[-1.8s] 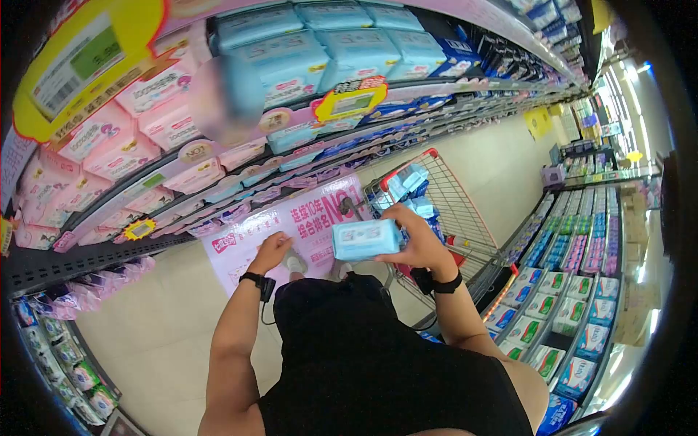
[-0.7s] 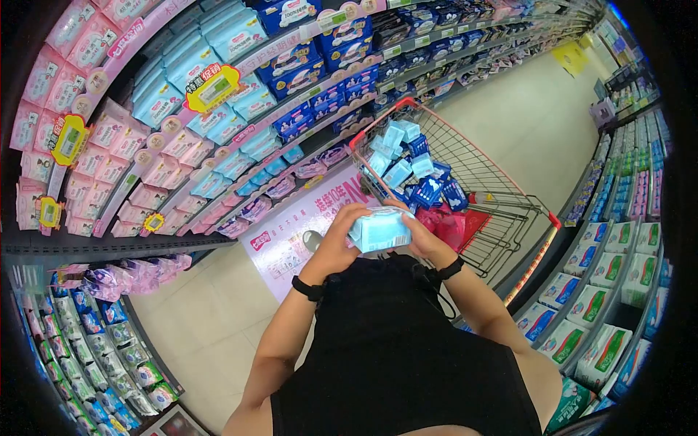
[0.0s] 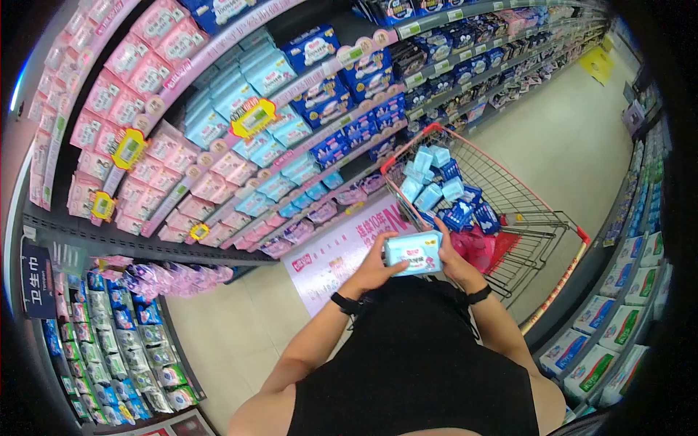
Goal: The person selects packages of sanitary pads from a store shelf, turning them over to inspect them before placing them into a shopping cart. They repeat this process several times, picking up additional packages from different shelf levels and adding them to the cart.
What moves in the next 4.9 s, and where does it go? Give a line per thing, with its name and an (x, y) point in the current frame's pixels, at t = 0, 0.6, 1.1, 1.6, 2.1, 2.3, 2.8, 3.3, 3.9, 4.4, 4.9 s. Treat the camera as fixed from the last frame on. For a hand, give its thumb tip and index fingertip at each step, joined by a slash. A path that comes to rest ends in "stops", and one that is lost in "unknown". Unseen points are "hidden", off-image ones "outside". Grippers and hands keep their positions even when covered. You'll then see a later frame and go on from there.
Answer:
light blue sanitary pad pack: (413, 253) (430, 241) (410, 230) (397, 234) (422, 219) (449, 194) (448, 181) (448, 181) hidden hidden hidden
left hand: (407, 264)/(398, 237) (410, 233)/(408, 223) (390, 237)/(388, 211) (396, 232)/(403, 223) (407, 227)/(413, 219) (408, 228)/(410, 220) (401, 233)/(407, 237) (379, 230)/(384, 232) (332, 201)/(338, 204) (287, 185)/(293, 188) (302, 185)/(305, 187)
right hand: (438, 249)/(431, 225) (443, 243)/(440, 227) (421, 227)/(418, 214) (414, 243)/(426, 204) (455, 224)/(454, 214) (484, 221)/(462, 220) (429, 245)/(422, 239) (401, 228)/(397, 224) (334, 198)/(338, 190) (248, 92)/(236, 65) (260, 96)/(254, 79)

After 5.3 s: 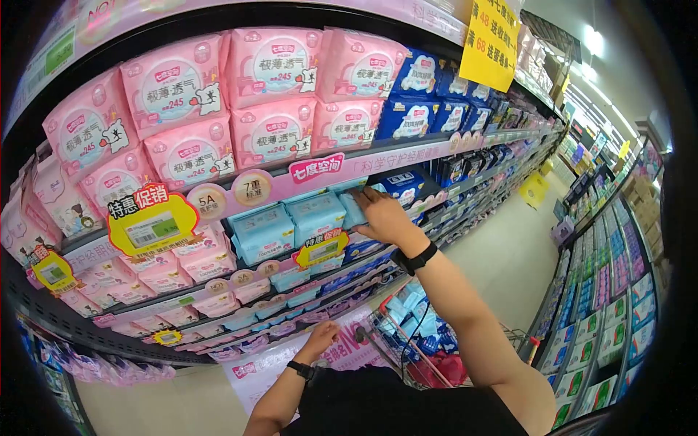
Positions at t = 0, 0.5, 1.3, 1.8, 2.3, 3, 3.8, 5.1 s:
light blue sanitary pad pack: (358, 207) (388, 269) (370, 336) (390, 321) (410, 340) (444, 346) (452, 341) (497, 325)
left hand: (339, 326)/(341, 330) (326, 321)/(328, 323) (373, 337)/(366, 329) (394, 335)/(384, 302) (415, 347)/(393, 327) (434, 345)/(420, 342) (437, 347)/(426, 341) (439, 355)/(437, 351)
right hand: (356, 226)/(355, 190) (385, 286)/(397, 256) (370, 344)/(374, 319) (398, 323)/(391, 316) (426, 341)/(415, 317) (455, 349)/(446, 335) (451, 342)/(442, 324) (411, 361)/(405, 365)

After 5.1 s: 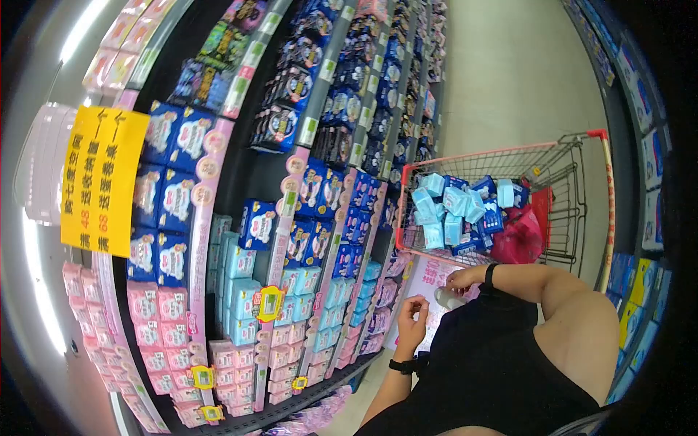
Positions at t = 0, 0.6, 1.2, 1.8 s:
left hand: (427, 304)/(423, 300) (362, 316)/(361, 312) (325, 326)/(325, 321) (327, 320)/(327, 315)
right hand: (445, 291)/(448, 293) (309, 283)/(312, 281) (243, 278)/(219, 268) (250, 260)/(230, 252)

